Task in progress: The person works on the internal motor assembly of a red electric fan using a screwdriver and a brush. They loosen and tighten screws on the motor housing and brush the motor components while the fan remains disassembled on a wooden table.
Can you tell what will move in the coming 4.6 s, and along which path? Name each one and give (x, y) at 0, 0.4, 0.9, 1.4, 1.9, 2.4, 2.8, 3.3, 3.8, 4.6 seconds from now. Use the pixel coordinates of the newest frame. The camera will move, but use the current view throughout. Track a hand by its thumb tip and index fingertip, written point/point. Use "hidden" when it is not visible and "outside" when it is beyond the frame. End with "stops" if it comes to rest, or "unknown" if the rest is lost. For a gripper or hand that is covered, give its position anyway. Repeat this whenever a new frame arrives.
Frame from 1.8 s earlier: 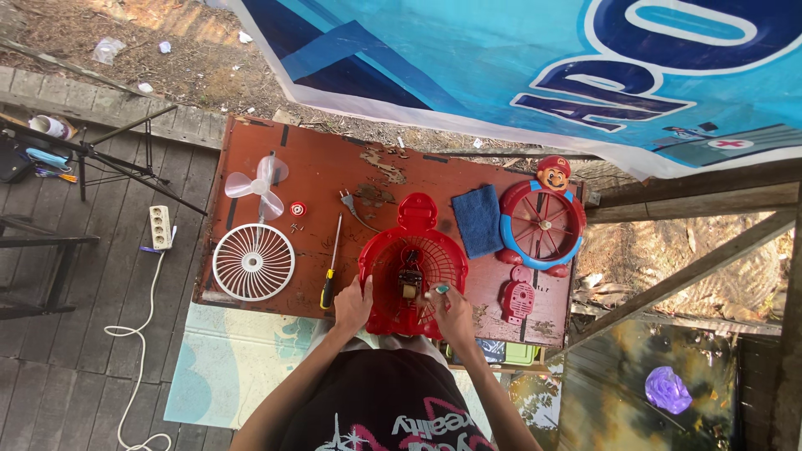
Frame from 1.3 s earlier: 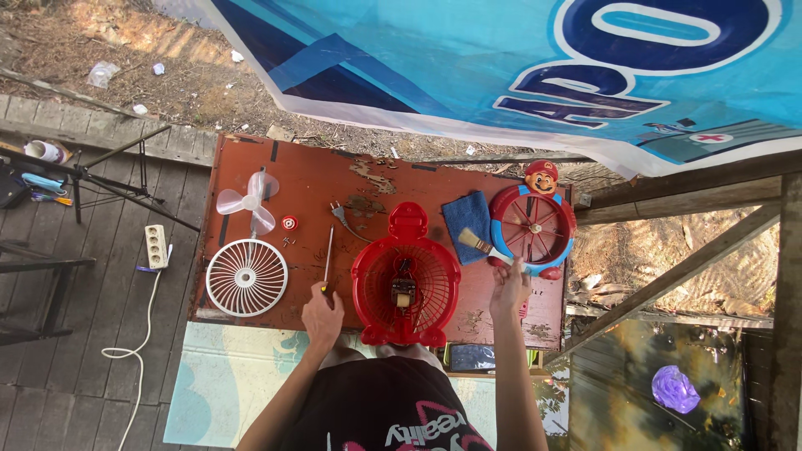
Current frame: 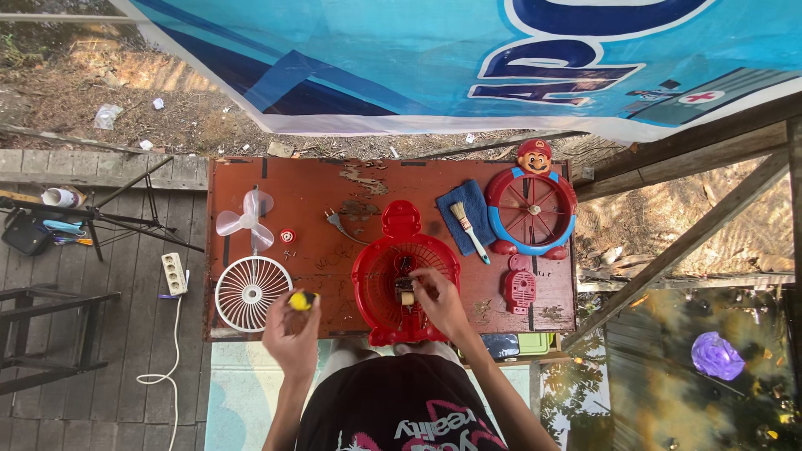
yellow and black screwdriver: (298, 306) (426, 281) (463, 297) (453, 288) (449, 287) (448, 286) (448, 285) (423, 287) (422, 283) hidden
left hand: (318, 302)/(302, 292) (423, 299)/(414, 266) (414, 301)/(411, 270) (417, 300)/(411, 276) (409, 308)/(409, 273) (408, 304)/(410, 273) (407, 304)/(410, 273) (411, 303)/(414, 274) (401, 302)/(411, 274) (402, 302)/(410, 281)
right hand: (414, 284)/(412, 274) (412, 291)/(409, 277) (450, 295)/(448, 290) (436, 284)/(437, 282) (433, 283)/(434, 282) (433, 282)/(435, 281) (434, 284)/(435, 283) (412, 292)/(423, 275) (422, 280)/(438, 280) (429, 293)/(401, 271)

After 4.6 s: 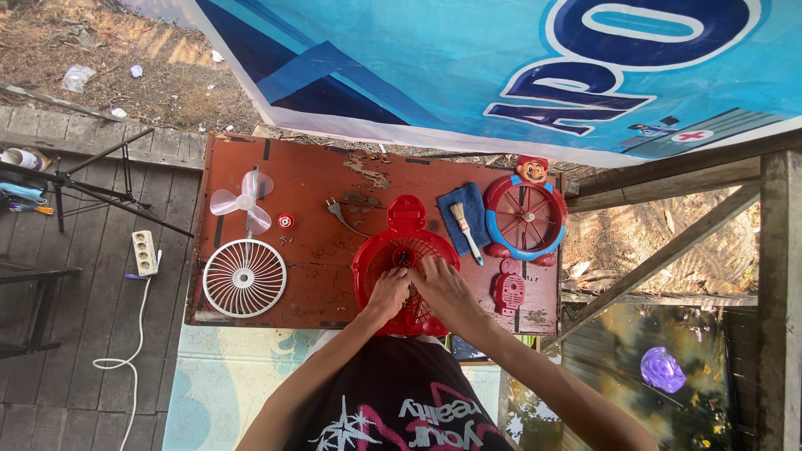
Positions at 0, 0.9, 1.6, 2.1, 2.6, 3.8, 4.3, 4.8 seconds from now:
yellow and black screwdriver: hidden hidden (418, 283) hidden hidden hidden (417, 285) (409, 255)
left hand: (399, 298)/(408, 277) (401, 298)/(410, 270) (412, 291)/(412, 274) (406, 288)/(410, 273) (408, 288)/(408, 276) (407, 282)/(406, 275) stops
right hand: (437, 287)/(412, 264) (428, 293)/(435, 270) (416, 291)/(414, 269) (424, 275)/(425, 264) (426, 288)/(411, 268) (436, 283)/(428, 264) (417, 291)/(412, 269) (403, 267)/(410, 258)

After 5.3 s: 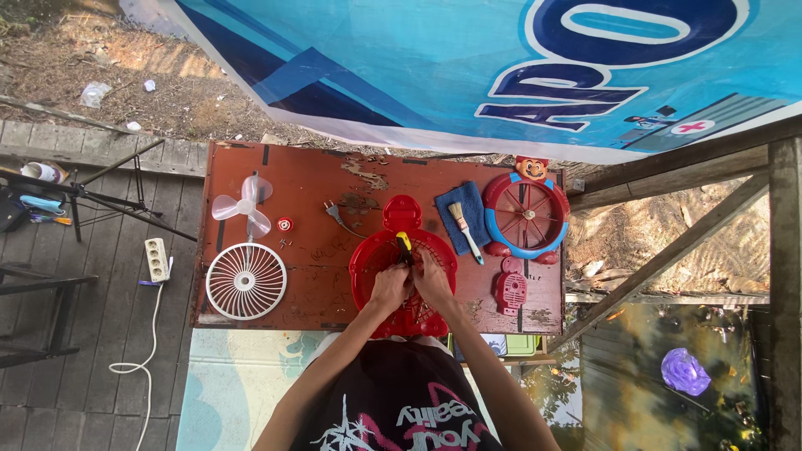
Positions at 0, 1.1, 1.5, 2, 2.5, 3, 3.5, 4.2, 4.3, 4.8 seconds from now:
yellow and black screwdriver: (406, 249) (441, 266) (455, 270) (548, 294) (551, 289) (552, 290) (494, 267) (427, 275) (409, 280) (388, 298)
left hand: (408, 282)/(406, 277) (417, 266)/(422, 269) (420, 273)/(421, 271) (393, 295)/(390, 278) (392, 297)/(389, 278) (393, 293)/(389, 275) (361, 347)/(340, 334) (357, 326)/(349, 298) (363, 325)/(354, 296) (372, 317)/(364, 294)
right hand: (416, 268)/(419, 252) (426, 279)/(428, 272) (443, 281)/(443, 276) (531, 293)/(533, 294) (538, 288)/(543, 289) (540, 292)/(544, 291) (487, 275)/(492, 272) (412, 283)/(412, 277) (397, 289)/(398, 281) (379, 302)/(383, 292)

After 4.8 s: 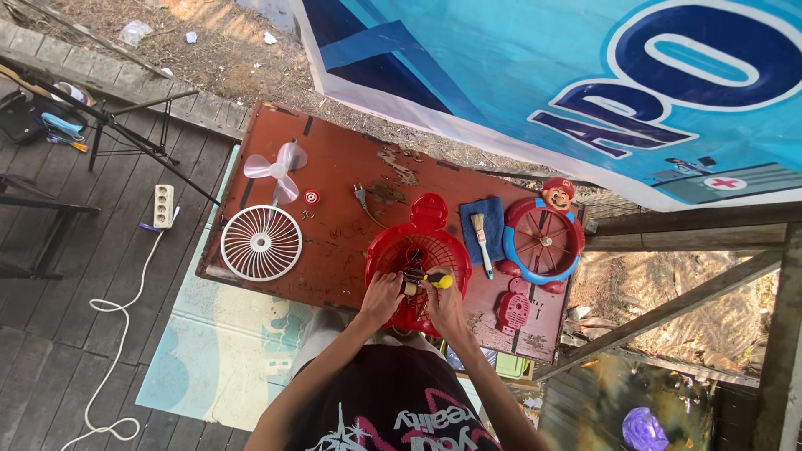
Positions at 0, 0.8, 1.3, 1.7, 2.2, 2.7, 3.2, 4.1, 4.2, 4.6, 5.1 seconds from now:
left hand: (402, 296)/(400, 272) (402, 295)/(400, 271) (401, 296)/(400, 271) (402, 295)/(401, 271) (407, 276)/(410, 270) (404, 276)/(405, 276) (377, 272)/(365, 256) (378, 252)/(372, 244) stops
right hand: (426, 281)/(432, 273) (423, 277)/(430, 268) (423, 277)/(429, 269) (418, 283)/(426, 273) (414, 283)/(417, 258) (423, 284)/(417, 276) (419, 278)/(423, 271) (431, 271)/(410, 260) (412, 282)/(429, 257) (419, 271)/(427, 273) (431, 266)/(428, 270)

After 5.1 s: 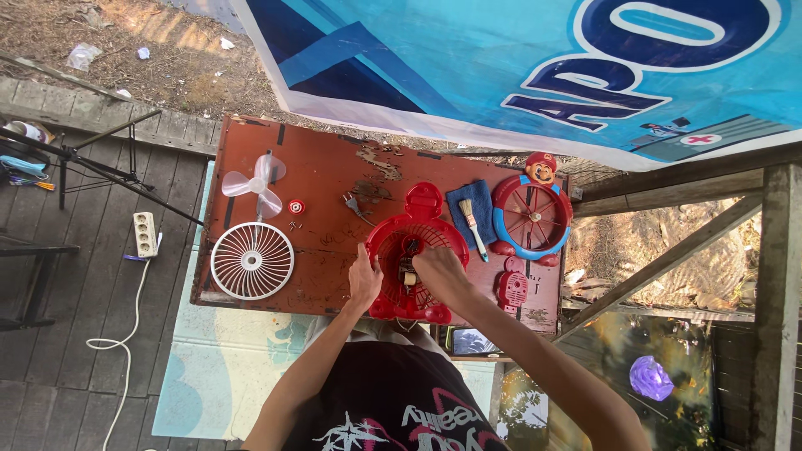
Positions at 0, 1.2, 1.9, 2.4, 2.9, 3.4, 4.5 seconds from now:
left hand: (376, 257)/(367, 247) (376, 257)/(365, 249) (377, 260)/(363, 240) (402, 273)/(396, 257) (409, 283)/(399, 266) stops
right hand: (430, 264)/(427, 269) (429, 278)/(399, 261) (415, 280)/(399, 264) (403, 269)/(404, 256) (400, 266)/(411, 251) (429, 279)/(406, 260) (410, 286)/(395, 265)

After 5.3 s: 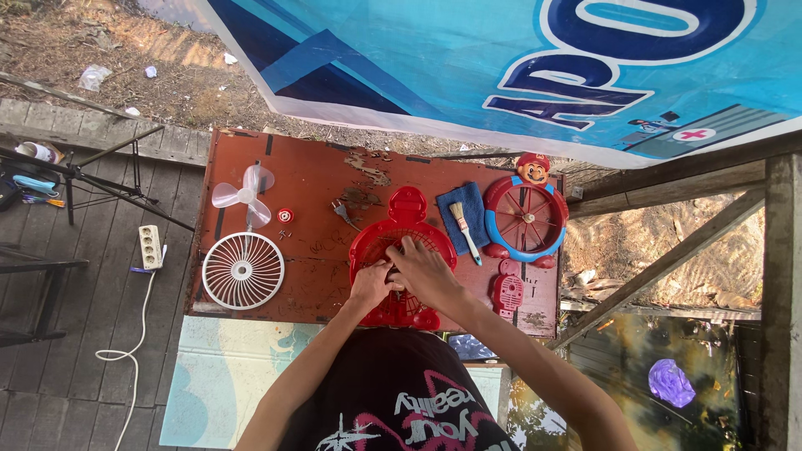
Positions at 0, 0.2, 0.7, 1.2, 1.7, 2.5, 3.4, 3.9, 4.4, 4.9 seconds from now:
yellow and black screwdriver: hidden hidden hidden hidden hidden (427, 255) (457, 278) (420, 287) (407, 270) (405, 272)
left hand: (401, 287)/(392, 266) (401, 288)/(390, 267) (397, 286)/(388, 266) (392, 283)/(389, 266) (388, 279)/(386, 275) (394, 274)/(389, 265) (409, 297)/(400, 260) (398, 299)/(398, 264) (389, 277)/(393, 271) (380, 279)/(386, 270)
right hand: (399, 279)/(396, 252) (410, 283)/(385, 264) (414, 274)/(406, 257) (397, 287)/(385, 254) (391, 275)/(385, 266) (420, 262)/(427, 245) (445, 276)/(450, 275) (418, 293)/(420, 288) (407, 279)/(409, 271) (418, 284)/(414, 271)

